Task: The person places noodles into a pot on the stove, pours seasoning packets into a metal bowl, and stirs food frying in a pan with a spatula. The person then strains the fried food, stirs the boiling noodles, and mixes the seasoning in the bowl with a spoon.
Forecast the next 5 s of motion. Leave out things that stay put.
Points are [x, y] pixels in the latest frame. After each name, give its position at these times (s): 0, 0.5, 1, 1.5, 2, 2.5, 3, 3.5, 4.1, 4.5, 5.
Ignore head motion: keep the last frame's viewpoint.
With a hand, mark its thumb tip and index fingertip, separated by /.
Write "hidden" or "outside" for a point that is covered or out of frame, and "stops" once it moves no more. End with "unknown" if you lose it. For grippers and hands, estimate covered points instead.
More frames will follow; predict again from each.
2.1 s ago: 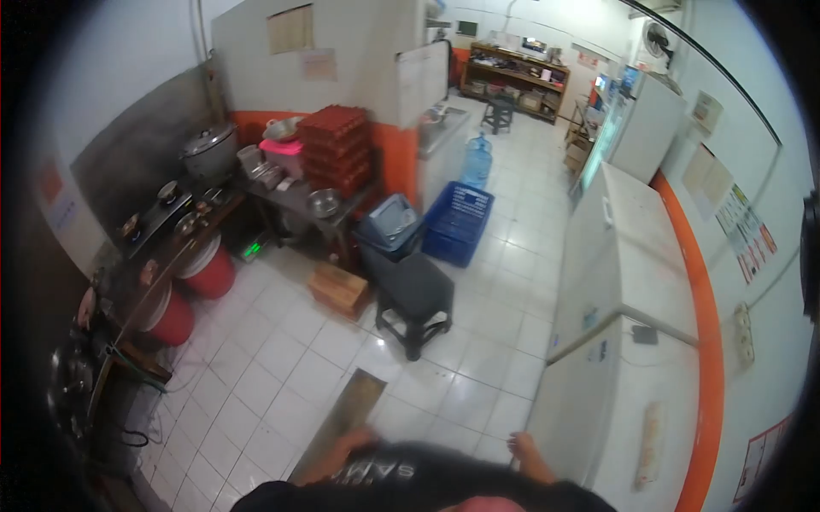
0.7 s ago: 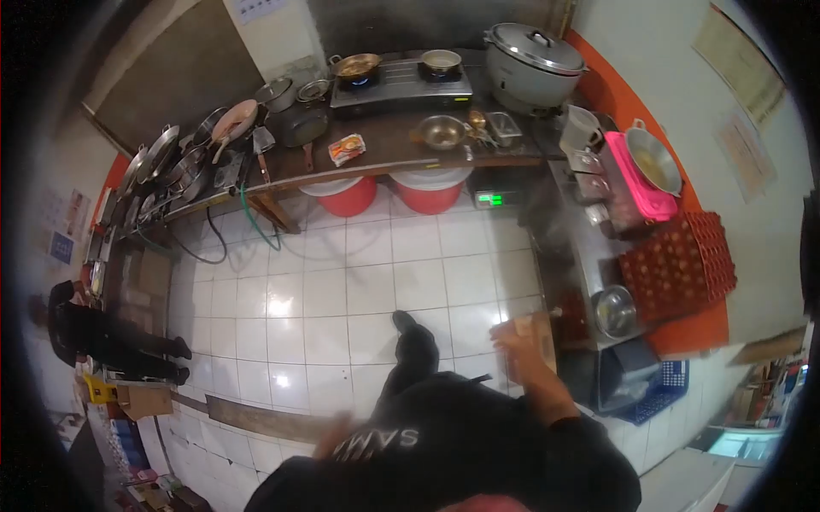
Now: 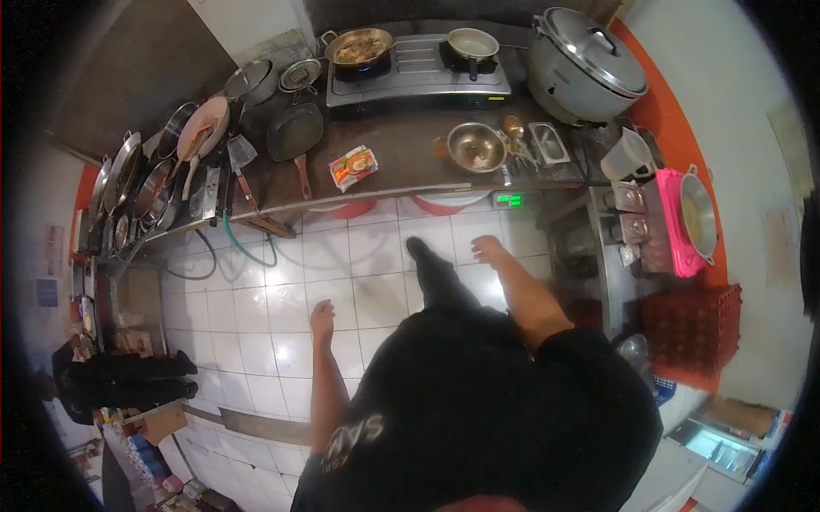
orange and white instant noodle packet: [354, 168] [354, 168] [352, 160] [389, 79] [427, 52] [444, 30] [444, 38] [441, 48] [455, 45] [447, 45] [449, 39]
yellow dried noodle block: hidden hidden hidden hidden hidden hidden [478, 32] [464, 44] stops
left hand: [330, 307]/[331, 303] [335, 262]/[335, 262] [344, 165]/[350, 168] [383, 95]/[395, 95] [416, 59]/[426, 60] [433, 39]/[437, 41] [434, 44]/[434, 46] [429, 52]/[436, 55] [429, 43]/[448, 47] [419, 42]/[440, 45] [421, 46]/[428, 49]
right hand: [472, 241]/[471, 243] [396, 167]/[398, 173] [363, 157]/[364, 160] [405, 63]/[400, 63] [449, 45]/[449, 46] [471, 15]/[472, 21] [485, 27]/[492, 32] [472, 13]/[469, 14] [472, 35]/[470, 35] [461, 39]/[461, 40] [469, 23]/[470, 26]

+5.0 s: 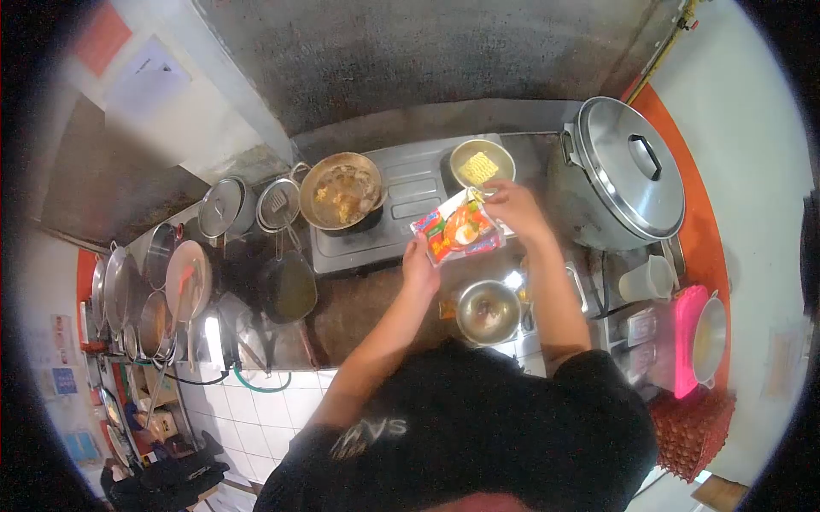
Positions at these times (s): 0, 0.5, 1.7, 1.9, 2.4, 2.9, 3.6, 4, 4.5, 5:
orange and white instant noodle packet: [457, 228] [471, 178] [424, 265] [415, 273] [426, 274] [385, 326] [395, 329] [401, 334] [393, 338] [391, 334]
yellow dried noodle block: hidden [482, 152] [483, 166] stops
left hand: [420, 233]/[429, 231] [446, 193]/[443, 196] [396, 281]/[398, 276] [388, 290]/[391, 286] [403, 291]/[405, 279] [384, 311]/[391, 309] [392, 327]/[394, 318] [399, 333]/[401, 324] [392, 336]/[391, 327] [389, 333]/[390, 324]
right hand: [487, 209]/[488, 206] [496, 157]/[493, 163] [493, 174]/[499, 169] [489, 170]/[492, 167] [439, 282]/[448, 246] [399, 333]/[386, 319] [471, 307]/[470, 305] [507, 318]/[508, 314] [531, 292]/[547, 298] [535, 288]/[541, 290]

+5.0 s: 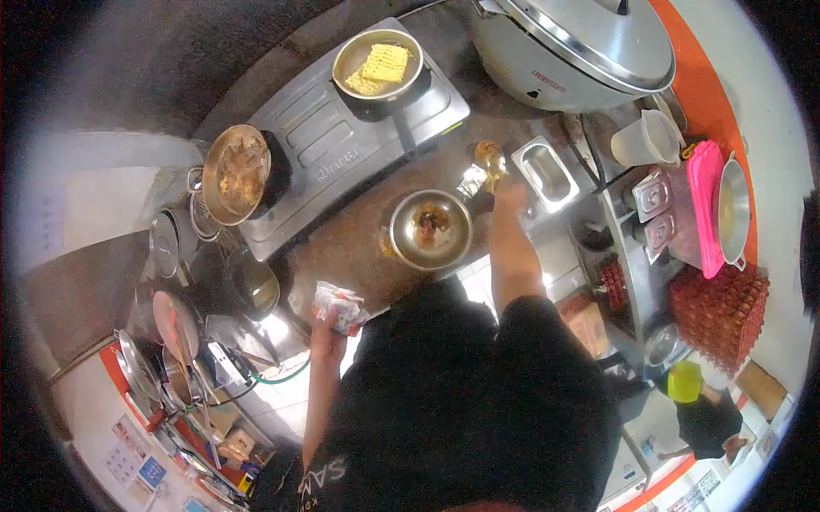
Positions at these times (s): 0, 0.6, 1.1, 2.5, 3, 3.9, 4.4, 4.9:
orange and white instant noodle packet: [340, 308] [413, 272] [390, 260] [370, 265] [367, 267] stops
clear yellow oil sachet: [493, 173] [465, 225] hidden hidden hidden hidden hidden hidden
black-handled scissors: [509, 204] [509, 204] [508, 198] [506, 191] [498, 193] [497, 179] [504, 184] [504, 184]
gold metal spoon: [489, 156] [489, 156] [489, 156] [504, 140] stops
left hand: [335, 309]/[336, 296] [407, 266]/[409, 252] [392, 259]/[391, 242] [367, 264]/[368, 251] [364, 267]/[365, 255] [364, 266]/[364, 254] stops
right hand: [505, 179]/[514, 177] [483, 221]/[487, 219] [503, 214]/[517, 203] [507, 204]/[519, 194] [524, 202]/[527, 200] [497, 192]/[499, 190] [486, 181]/[486, 175] [477, 182]/[484, 171]

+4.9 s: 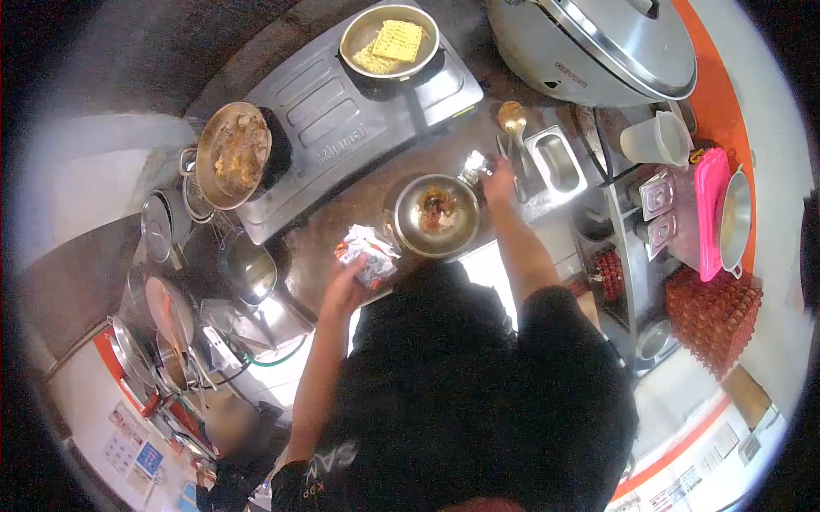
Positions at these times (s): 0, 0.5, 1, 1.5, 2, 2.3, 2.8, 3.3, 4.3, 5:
orange and white instant noodle packet: [368, 255] [368, 254] [369, 255] [343, 252] [341, 255] [349, 257] [336, 276] [340, 281] [333, 292] [341, 299]
silver seasoning sachet: [475, 165] [471, 168] [471, 167] [474, 169] [415, 227] [356, 247] hidden hidden hidden hidden
left hand: [364, 256]/[364, 243] [365, 255]/[364, 242] [365, 255]/[364, 242] [341, 256]/[339, 243] [339, 256]/[336, 244] [339, 259]/[338, 246] [344, 278]/[338, 264] [348, 283]/[341, 268] [338, 292]/[333, 280] [346, 299]/[337, 287]
right hand: [486, 169]/[494, 158] [489, 165]/[490, 159] [486, 164]/[483, 158] [485, 169]/[487, 165] [429, 220]/[426, 213] [360, 249]/[362, 244] [350, 270]/[352, 262] [356, 272]/[356, 266] [508, 220]/[514, 216] [540, 206]/[542, 200]

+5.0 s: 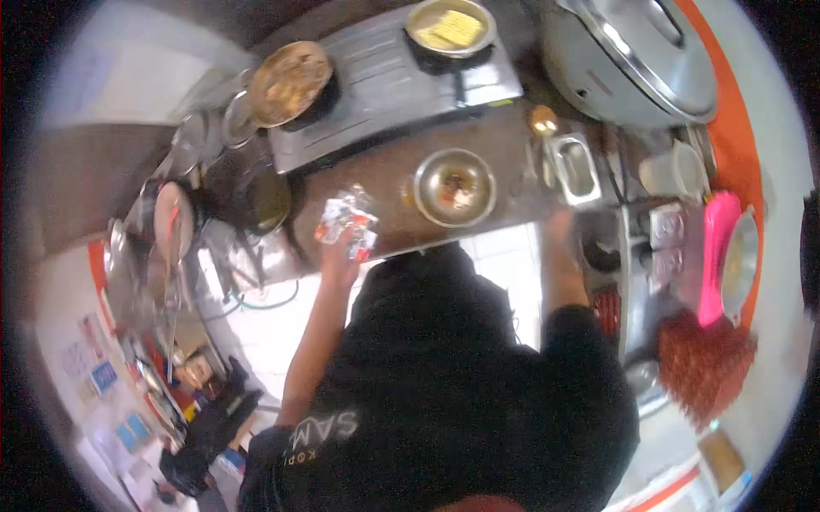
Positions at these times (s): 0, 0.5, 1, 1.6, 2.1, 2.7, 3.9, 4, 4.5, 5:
orange and white instant noodle packet: [347, 227] [345, 227] [349, 225] [473, 318] [533, 391] [607, 434] [627, 409] stops
left hand: [352, 226]/[347, 216] [354, 227]/[350, 214] [361, 226]/[359, 212] [475, 333]/[479, 311] [526, 398]/[533, 380] [594, 426]/[598, 415] [532, 371]/[534, 368] [535, 370]/[535, 367] [518, 384]/[513, 379] [523, 363]/[519, 360]
right hand: [554, 207]/[556, 203] [549, 207]/[548, 208] [529, 220]/[530, 214] [481, 331]/[503, 325] [530, 403]/[536, 395] [603, 438]/[606, 436] [634, 412]/[634, 408] stops

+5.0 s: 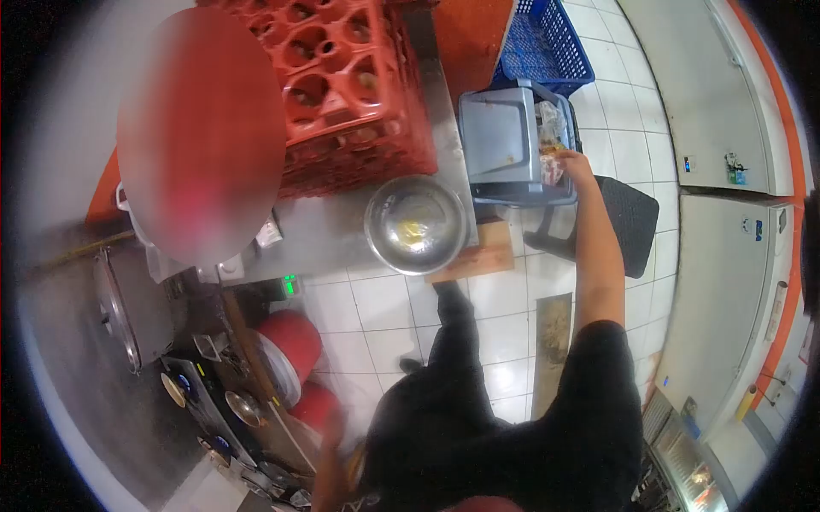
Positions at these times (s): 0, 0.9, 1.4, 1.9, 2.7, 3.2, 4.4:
slotted metal spatula: [242, 464] [242, 464] [242, 464] [242, 466] [201, 468] [215, 454] [216, 461]
left hand: [340, 412]/[340, 412] [391, 483]/[391, 482] [418, 476]/[425, 475] [382, 498]/[388, 497] [350, 487]/[350, 485] stops
right hand: [560, 158]/[556, 155] [287, 397]/[289, 393] [267, 469]/[268, 467] [255, 470]/[258, 468] [211, 473]/[212, 470] [216, 457]/[219, 457] [217, 463]/[220, 465]

